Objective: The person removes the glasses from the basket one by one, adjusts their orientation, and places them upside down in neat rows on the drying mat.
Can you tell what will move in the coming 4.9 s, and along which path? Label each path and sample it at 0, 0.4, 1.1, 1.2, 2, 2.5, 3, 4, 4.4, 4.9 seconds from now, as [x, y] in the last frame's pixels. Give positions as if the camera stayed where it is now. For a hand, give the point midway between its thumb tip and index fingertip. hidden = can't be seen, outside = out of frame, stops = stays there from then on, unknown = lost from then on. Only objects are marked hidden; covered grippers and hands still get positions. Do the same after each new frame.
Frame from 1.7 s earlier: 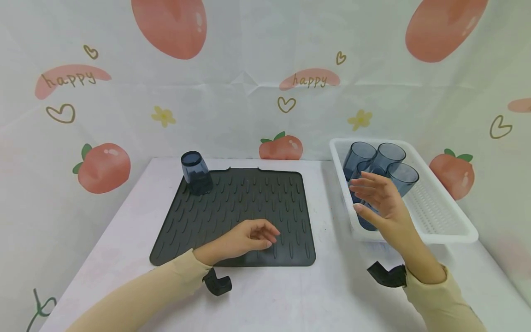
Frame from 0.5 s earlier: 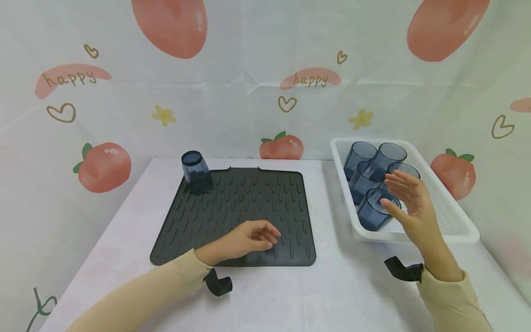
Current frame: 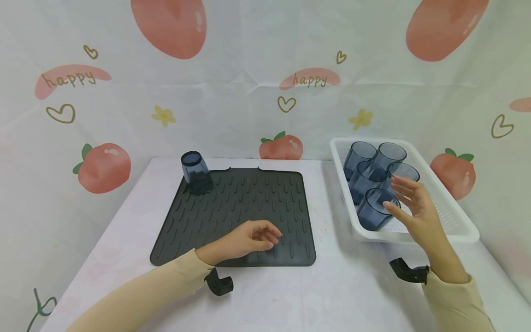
right hand: [389, 192] [391, 192] [386, 196] [386, 197] [382, 199] stops

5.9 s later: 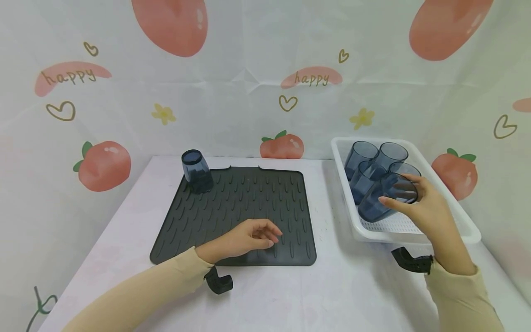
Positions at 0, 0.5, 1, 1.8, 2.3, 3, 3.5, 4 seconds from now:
blue translucent glass: [386, 197] [393, 189] [389, 185] [357, 188] [337, 190] [319, 198] [313, 203] [312, 199]
left hand: [274, 242] [275, 242] [274, 245] [273, 246] [278, 228] [283, 208] [287, 207] [294, 202]
right hand: [392, 186] [404, 181] [405, 179] [374, 185] [354, 186] [336, 196] [329, 201] [327, 195]

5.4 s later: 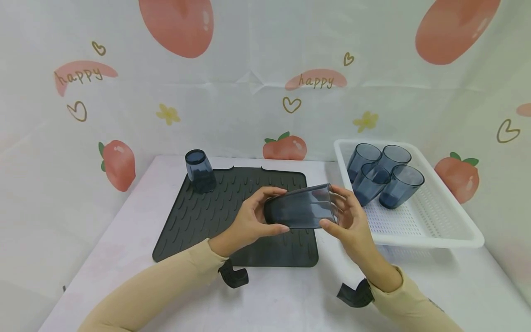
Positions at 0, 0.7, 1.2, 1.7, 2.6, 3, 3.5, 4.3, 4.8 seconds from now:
blue translucent glass: [302, 207] [296, 207] [289, 209] [280, 203] [267, 198] [261, 194] [252, 188] [246, 177] [241, 169]
left hand: [285, 211] [276, 206] [268, 205] [262, 199] [253, 192] [251, 186] [245, 178] [239, 165] [237, 157]
right hand: [320, 205] [318, 208] [327, 206] [321, 217] [308, 243] stops

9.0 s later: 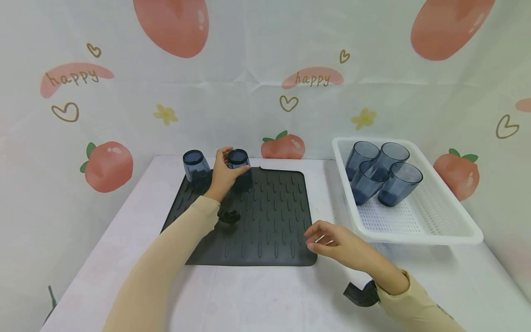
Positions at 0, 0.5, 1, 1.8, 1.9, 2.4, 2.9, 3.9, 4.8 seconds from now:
left hand: [237, 156] [236, 155] [232, 151] [232, 157] [235, 161] [261, 197] [276, 236] [280, 246] [282, 246]
right hand: [305, 245] [305, 245] [305, 246] [304, 246] [304, 245] [303, 247] [304, 245] [328, 206] [376, 146]

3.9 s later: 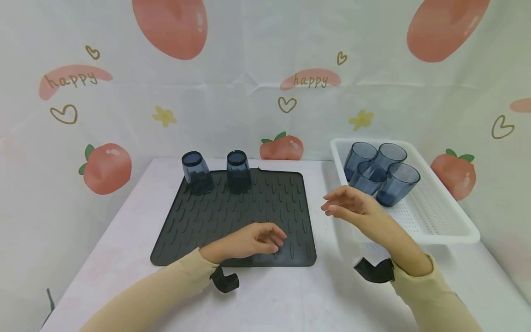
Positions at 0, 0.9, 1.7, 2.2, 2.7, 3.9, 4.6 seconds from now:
right hand: [327, 207] [374, 147] [408, 141] [418, 147] [409, 157] [403, 173] [401, 175]

